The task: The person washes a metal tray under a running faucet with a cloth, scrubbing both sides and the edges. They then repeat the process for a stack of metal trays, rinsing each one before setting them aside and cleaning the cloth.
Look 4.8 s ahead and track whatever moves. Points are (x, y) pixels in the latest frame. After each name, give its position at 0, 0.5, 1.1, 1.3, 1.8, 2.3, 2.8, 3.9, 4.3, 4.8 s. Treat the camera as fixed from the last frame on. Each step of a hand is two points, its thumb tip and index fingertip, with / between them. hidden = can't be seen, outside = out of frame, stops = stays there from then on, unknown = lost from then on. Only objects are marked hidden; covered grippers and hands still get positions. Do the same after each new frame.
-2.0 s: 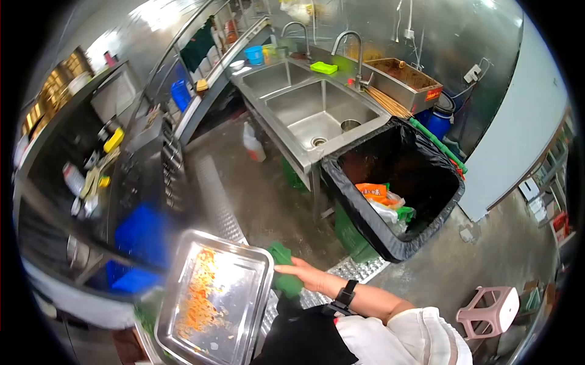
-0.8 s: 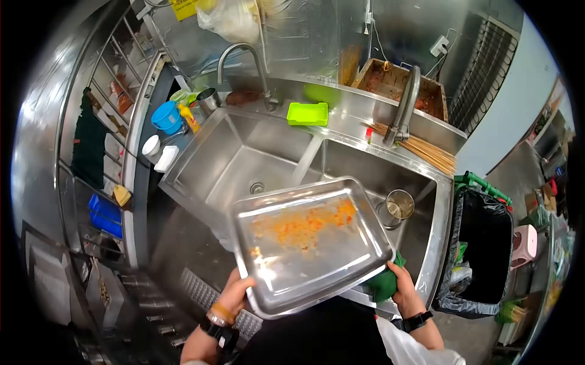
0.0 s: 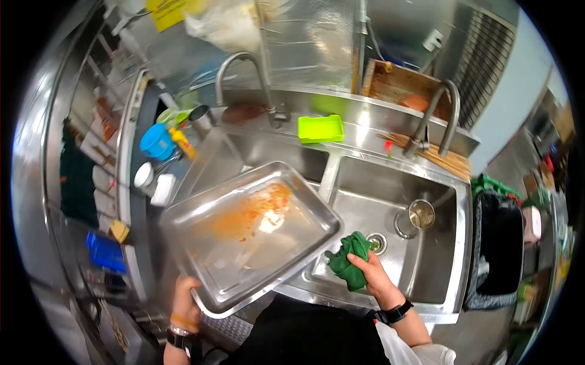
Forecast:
rectangular metal tray: (249, 235) (317, 219) (380, 237) (380, 233) (364, 243) (364, 251) (366, 252) (406, 242) (364, 220) (350, 181)
green cloth: (350, 260) (455, 244) (428, 140) (422, 141) (446, 208) (439, 258) (437, 257) (476, 280) (463, 278) (462, 281)
left hand: (197, 281)/(199, 266) (260, 226)/(267, 213) (355, 241)/(353, 230) (354, 239)/(352, 228) (328, 244)/(325, 230) (324, 254)/(319, 250) (333, 251)/(327, 244) (358, 248)/(365, 243) (317, 226)/(319, 222) (332, 178)/(325, 142)
right hand: (352, 255)/(349, 246) (456, 236)/(459, 228) (433, 146)/(429, 137) (433, 147)/(431, 142) (450, 207)/(448, 195) (442, 260)/(442, 248) (437, 257)/(440, 251) (484, 282)/(491, 274) (473, 274)/(478, 262) (470, 282)/(476, 270)

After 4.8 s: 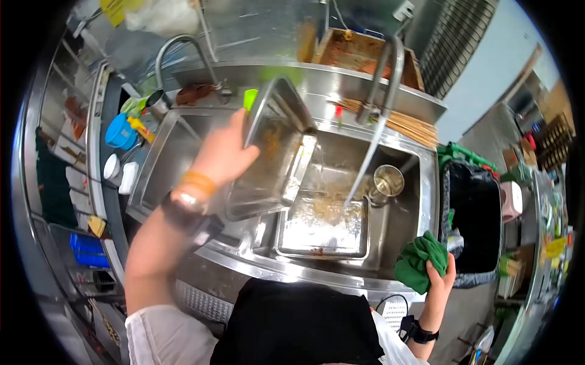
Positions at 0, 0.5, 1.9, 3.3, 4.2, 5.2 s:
rectangular metal tray: (271, 151) (314, 226) hidden hidden (181, 240) (327, 225)
green cloth: (420, 261) (418, 277) (98, 199) (109, 116) (190, 210) (423, 255)
left hand: (249, 148)/(242, 111) (306, 210)/(298, 199) (96, 206)/(94, 193) (103, 195)/(107, 193) (140, 243)/(145, 240) (290, 226)/(287, 225)
right hand: (430, 263)/(438, 250) (431, 275)/(439, 259) (99, 216)/(102, 185) (109, 115)/(110, 111) (185, 217)/(193, 190) (430, 257)/(425, 245)

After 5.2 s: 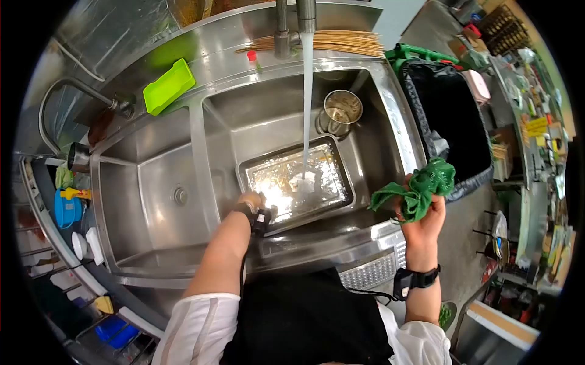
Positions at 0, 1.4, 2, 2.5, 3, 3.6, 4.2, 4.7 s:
rectangular metal tray: (295, 184) (328, 167) (323, 158) (318, 166) (324, 173) (327, 169) (320, 161) (323, 159)
green cloth: (422, 188) (306, 155) (292, 193) (315, 185) (300, 158) (286, 172) (344, 193) (345, 165)
left hand: (259, 201)/(256, 201) (280, 173)/(276, 174) (265, 163)/(273, 168) (264, 165)/(270, 170) (265, 184)/(265, 183) (267, 182)/(264, 175) (274, 186)/(262, 161) (277, 191)/(265, 165)
right hand: (432, 189)/(421, 175) (298, 174)/(301, 158) (303, 212)/(295, 191) (320, 202)/(316, 187) (298, 173)/(302, 160) (294, 187)/(292, 170) (348, 191)/(346, 187) (345, 170)/(343, 166)

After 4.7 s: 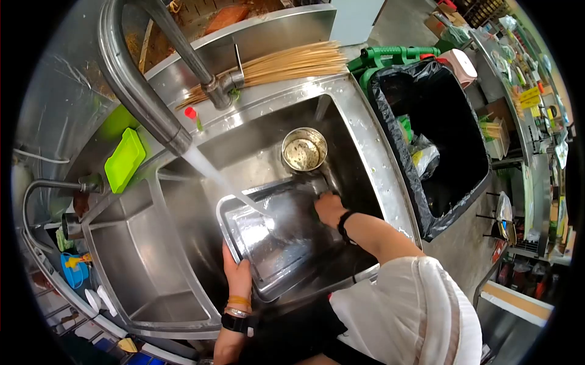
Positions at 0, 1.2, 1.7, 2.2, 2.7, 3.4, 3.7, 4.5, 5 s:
rectangular metal tray: (279, 235) (278, 238) (283, 236) (282, 236) (266, 250) (234, 246) (214, 232) (280, 216) (237, 219)
green cloth: (322, 201) (311, 189) (256, 258) (271, 249) (250, 259) (306, 189) (298, 221) (401, 253) (349, 236)
left hand: (245, 261)/(229, 234) (247, 264)/(231, 240) (230, 249)/(231, 239) (232, 245)/(227, 237) (225, 288)/(205, 257) (206, 330)/(170, 301) (201, 327)/(163, 302) (227, 287)/(210, 267) (187, 303)/(159, 271)
right hand: (322, 206)/(320, 201) (309, 202)/(309, 192) (266, 269)/(254, 264) (282, 255)/(272, 249) (269, 269)/(247, 257) (304, 199)/(312, 180) (294, 224)/(298, 213) (394, 260)/(396, 237) (349, 239)/(349, 218)

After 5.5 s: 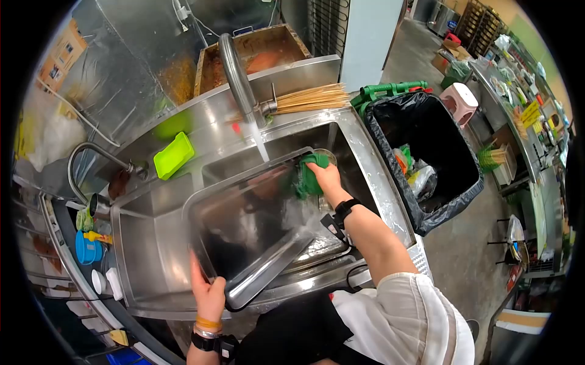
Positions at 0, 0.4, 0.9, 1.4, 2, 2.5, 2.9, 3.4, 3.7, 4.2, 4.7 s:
rectangular metal tray: (256, 224) (234, 221) (247, 239) (139, 259) (185, 247) (189, 235) stops
rectangular metal tray: (322, 246) (322, 246) (322, 246) (322, 246) (322, 246) (322, 246) (292, 229) (299, 226) (296, 221) (291, 218) (290, 218)
green cloth: (310, 176) (307, 198) (324, 221) (339, 230) (334, 233) (332, 230) (339, 223) (340, 220) (317, 223) (272, 209) (269, 215)
left hand: (216, 278)/(193, 247) (203, 274)/(179, 246) (208, 287)/(199, 268) (127, 320)/(109, 312) (175, 280)/(172, 278) (233, 233)/(232, 232) (256, 248)/(250, 248) (265, 245)/(259, 244) (266, 238)/(263, 230) (252, 237)/(253, 237) (256, 248)/(245, 230)
right hand: (308, 168)/(311, 165) (304, 188)/(304, 184) (318, 220)/(319, 214) (335, 230)/(333, 224) (330, 232)/(327, 225) (329, 232)/(327, 224) (337, 227)/(335, 219) (337, 225)/(337, 216) (311, 229)/(314, 211) (284, 219)/(279, 206) (268, 229)/(267, 216)

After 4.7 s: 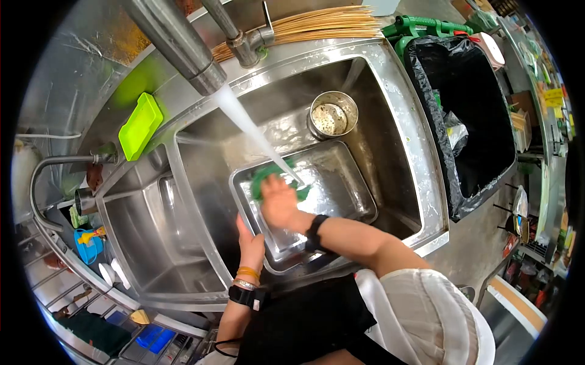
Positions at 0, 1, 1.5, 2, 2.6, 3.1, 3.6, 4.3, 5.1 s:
rectangular metal tray: (303, 203) (298, 192) (298, 191) (300, 198) (312, 207) (305, 204) (282, 216) (264, 225) (270, 226)
green cloth: (272, 182) (269, 233) (305, 229) (306, 172) (248, 206) (313, 173) (273, 172) (280, 172) (330, 196)
left hand: (260, 234)/(243, 209) (251, 217)/(240, 190) (255, 220)/(242, 190) (251, 212)/(250, 199) (224, 223)/(252, 205) (271, 221)/(259, 199) (253, 238)/(239, 209) (234, 246)/(221, 218) (235, 246)/(218, 222)
right hand: (272, 201)/(269, 184) (280, 261)/(267, 248) (317, 243)/(305, 231) (298, 179)/(308, 158) (260, 231)/(251, 219) (318, 191)/(314, 180) (268, 188)/(257, 164) (271, 188)/(268, 161) (333, 220)/(324, 211)

